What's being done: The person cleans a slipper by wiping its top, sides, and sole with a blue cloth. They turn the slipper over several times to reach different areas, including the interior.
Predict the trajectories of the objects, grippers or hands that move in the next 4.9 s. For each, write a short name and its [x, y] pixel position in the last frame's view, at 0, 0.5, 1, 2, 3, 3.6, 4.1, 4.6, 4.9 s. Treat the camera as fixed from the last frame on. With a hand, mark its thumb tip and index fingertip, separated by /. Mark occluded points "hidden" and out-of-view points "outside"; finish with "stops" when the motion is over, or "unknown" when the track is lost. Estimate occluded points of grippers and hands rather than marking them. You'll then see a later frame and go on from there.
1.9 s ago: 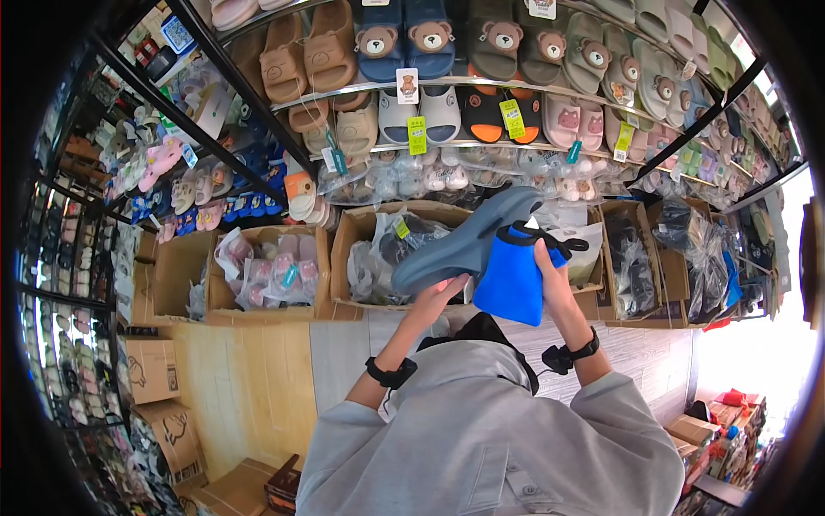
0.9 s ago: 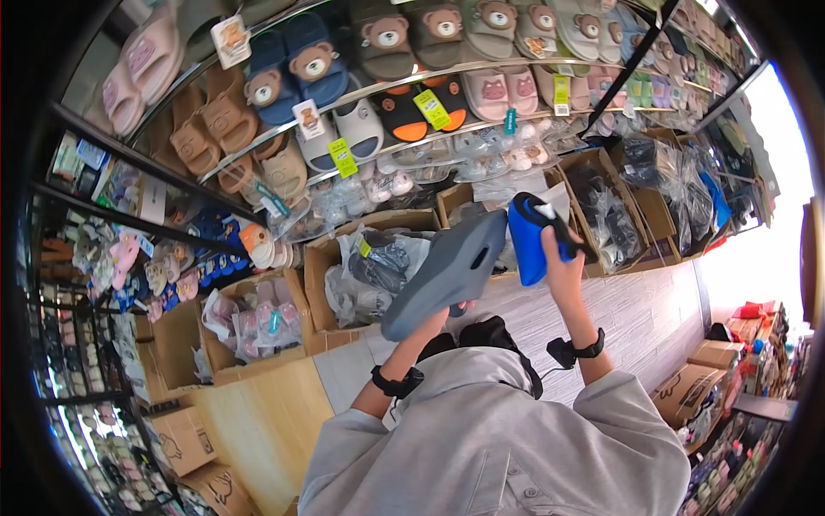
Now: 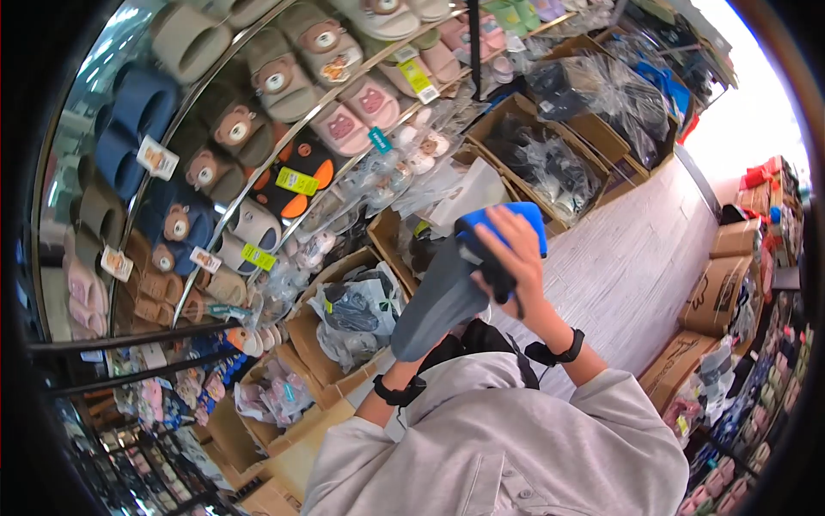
gray-blue slippers: [442, 294] [502, 233] [575, 209] [657, 229] [699, 258] [708, 252] [735, 233] [730, 202] [722, 186]
blue cloth with black trim: [500, 243] [539, 276] [680, 211] [740, 245] [740, 289] [772, 281] [775, 245] [765, 194] [760, 179]
left hand: [450, 308]/[454, 306] [499, 281]/[505, 281] [587, 224]/[592, 231] [650, 237]/[647, 241] [690, 263]/[687, 265] [707, 265]/[706, 268] [729, 248]/[726, 249] [720, 217]/[717, 215] [718, 204]/[716, 201]
right hand: [473, 271]/[479, 226] [522, 304]/[503, 287] [650, 213]/[677, 191] [730, 239]/[749, 237] [752, 295]/[742, 277] [764, 270]/[776, 267] [765, 241]/[774, 233] [755, 190]/[762, 179] [754, 182]/[756, 167]

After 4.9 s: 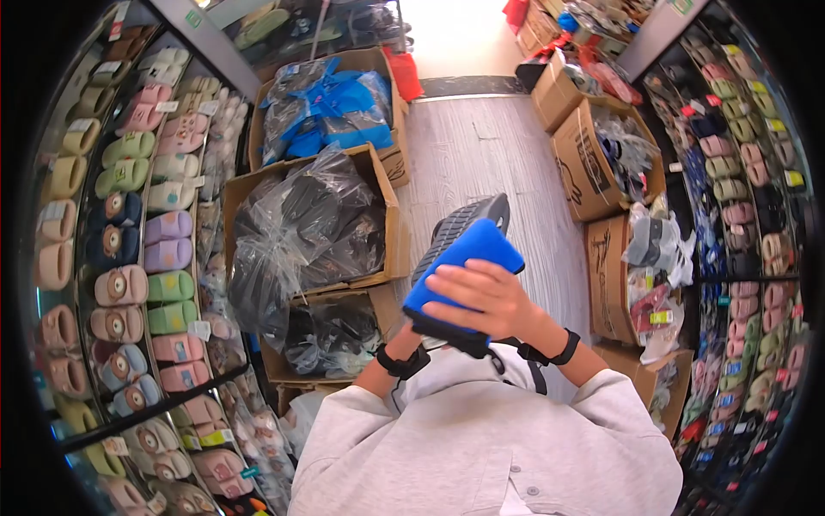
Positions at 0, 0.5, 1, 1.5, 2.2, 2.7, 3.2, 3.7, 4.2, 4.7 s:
gray-blue slippers: [449, 239] [448, 214] [433, 185] [382, 179] [379, 121] [376, 114] [393, 65] [393, 82] [425, 39] [417, 19]
blue cloth with black trim: [464, 281] [509, 144] [503, 172] [432, 99] [406, 38] [403, 34] [439, 41] [444, 9] [465, 3] outside
left hand: [459, 288]/[455, 279] [448, 248]/[440, 241] [456, 223]/[457, 221] [416, 166]/[428, 163] [397, 119]/[406, 126] [405, 102]/[405, 115] [410, 65]/[408, 85] [432, 83]/[428, 84] [439, 40]/[439, 51] [436, 33]/[436, 30]
right hand: [450, 318]/[427, 302] [497, 154]/[498, 116] [509, 220]/[487, 197] [429, 128]/[406, 99] [391, 56]/[385, 30] [394, 54]/[383, 35] [445, 21]/[431, 33] [435, 25]/[424, 6] [455, 10]/outside outside

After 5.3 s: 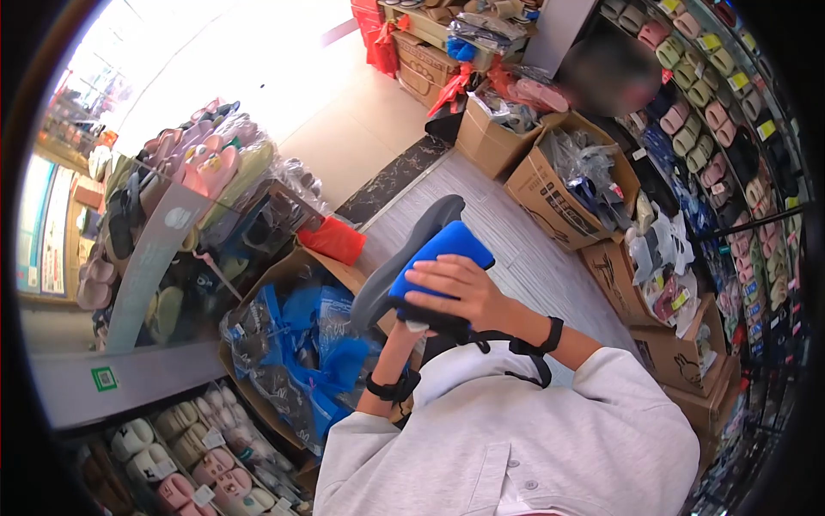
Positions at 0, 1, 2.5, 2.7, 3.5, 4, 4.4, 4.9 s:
gray-blue slippers: [397, 262] [514, 163] [659, 221] [677, 230] [688, 300] [685, 308] [686, 328] [705, 326]
blue cloth with black trim: [441, 271] [592, 179] [690, 224] [706, 262] [720, 341] [723, 333] [701, 380] [723, 368]
left hand: [414, 279]/[421, 261] [544, 208]/[541, 220] [651, 236]/[643, 243] [674, 245]/[663, 243] [684, 305]/[677, 299] [676, 307]/[679, 309] [681, 316]/[681, 322] [702, 323]/[701, 327]
right hand: [432, 314]/[408, 294] [581, 201]/[579, 173] [678, 220]/[688, 209] [700, 250]/[710, 261] [717, 331]/[727, 342] [715, 311]/[727, 317] [706, 380]/[699, 389] [727, 364]/[722, 376]

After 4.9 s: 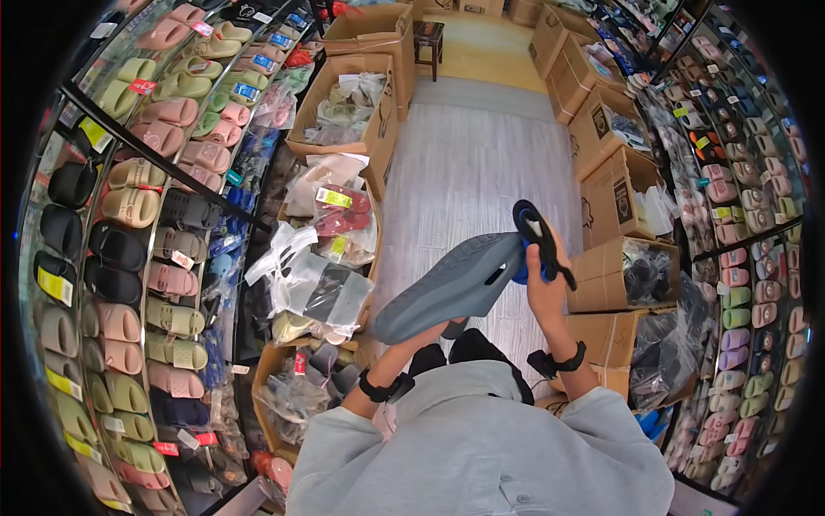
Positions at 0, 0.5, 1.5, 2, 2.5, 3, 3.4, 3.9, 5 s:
gray-blue slippers: [451, 284] [444, 229] [490, 162] [484, 138] [457, 123] [443, 119] [467, 79] [484, 88] [499, 72]
blue cloth with black trim: [534, 243] [480, 229] [536, 147] [526, 103] [502, 73] [466, 70] [460, 66] [512, 43] [534, 32]
left hand: [461, 308]/[461, 294] [467, 261]/[467, 247] [506, 182]/[505, 172] [488, 131]/[485, 118] [452, 118]/[455, 115] [450, 105]/[458, 104] [457, 92]/[464, 88] [486, 77]/[490, 75] [505, 63]/[512, 68]
right hand: [528, 243]/[535, 221] [456, 281]/[454, 233] [522, 180]/[516, 146] [509, 124]/[508, 98] [487, 81]/[490, 67] [448, 92]/[444, 68] [449, 92]/[436, 66] [503, 51]/[507, 34] [513, 36]/[521, 23]

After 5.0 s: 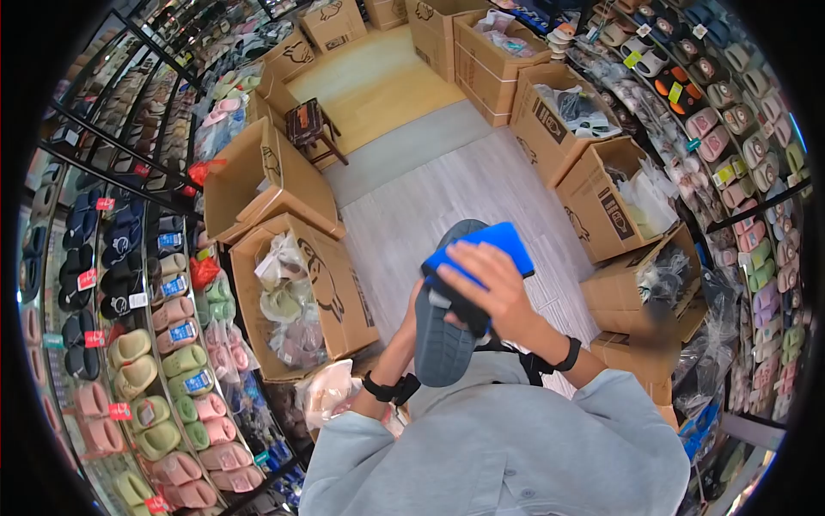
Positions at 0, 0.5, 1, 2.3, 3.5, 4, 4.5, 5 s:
gray-blue slippers: [443, 312] [411, 273] [404, 243] [490, 136] [490, 71] [509, 51] [543, 43] [551, 47]
blue cloth with black trim: [477, 268] [422, 232] [424, 189] [532, 90] [524, 43] [538, 33] [570, 28] [584, 27]
left hand: [443, 284]/[457, 282] [420, 242]/[433, 245] [411, 216]/[421, 216] [494, 117]/[505, 122] [503, 64]/[508, 65] [524, 48]/[529, 51] [551, 38]/[557, 42] [555, 42]/[562, 49]
right hand: [445, 314]/[443, 268] [413, 274]/[385, 243] [397, 222]/[397, 182] [516, 107]/[517, 79] [507, 50]/[515, 33] [522, 44]/[521, 25] [554, 33]/[558, 19] [573, 29]/[579, 18]

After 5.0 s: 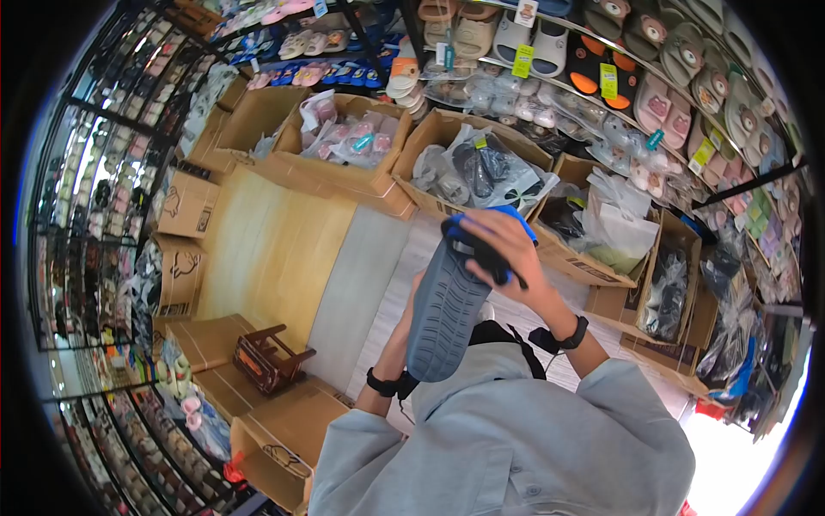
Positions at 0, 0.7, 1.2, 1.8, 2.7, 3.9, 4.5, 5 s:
gray-blue slippers: [446, 299] [365, 229] [330, 244] [323, 225] [338, 147] [255, 165] [205, 199] [203, 200]
blue cloth with black trim: [487, 240] [361, 255] [326, 183] [318, 187] [342, 108] [249, 151] [214, 180] [188, 203]
left hand: [445, 272]/[462, 273] [362, 229]/[377, 220] [325, 220]/[334, 200] [316, 199]/[324, 183] [327, 150]/[316, 136] [250, 179]/[253, 171] [215, 200]/[195, 206] [208, 210]/[204, 215]
right hand: [467, 262]/[465, 222] [369, 293]/[331, 279] [321, 200]/[314, 165] [316, 224]/[301, 193] [336, 121]/[335, 95] [252, 175]/[233, 157] [216, 190]/[204, 170] [198, 221]/[179, 222]

